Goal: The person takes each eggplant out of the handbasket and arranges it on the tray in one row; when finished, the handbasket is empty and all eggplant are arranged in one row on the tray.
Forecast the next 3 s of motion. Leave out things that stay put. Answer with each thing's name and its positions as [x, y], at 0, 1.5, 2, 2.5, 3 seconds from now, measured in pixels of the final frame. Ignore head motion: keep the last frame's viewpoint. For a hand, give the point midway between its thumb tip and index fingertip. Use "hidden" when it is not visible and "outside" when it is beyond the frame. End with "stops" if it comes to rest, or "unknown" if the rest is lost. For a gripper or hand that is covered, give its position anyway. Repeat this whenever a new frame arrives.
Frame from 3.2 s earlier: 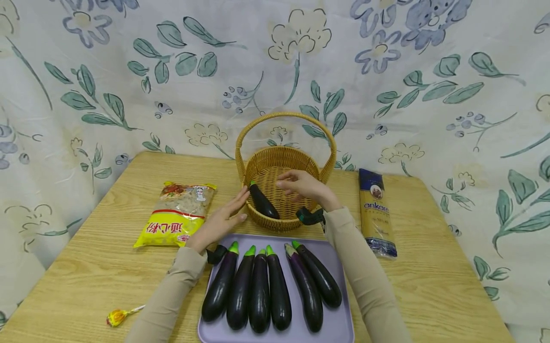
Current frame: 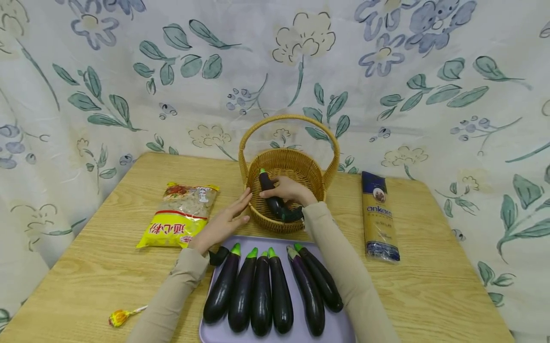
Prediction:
dark purple eggplant with green stem: [272, 195] [331, 231] [334, 245] [331, 257] [330, 265]
right hand: [259, 188] [320, 222] [323, 234] [319, 247] [319, 256]

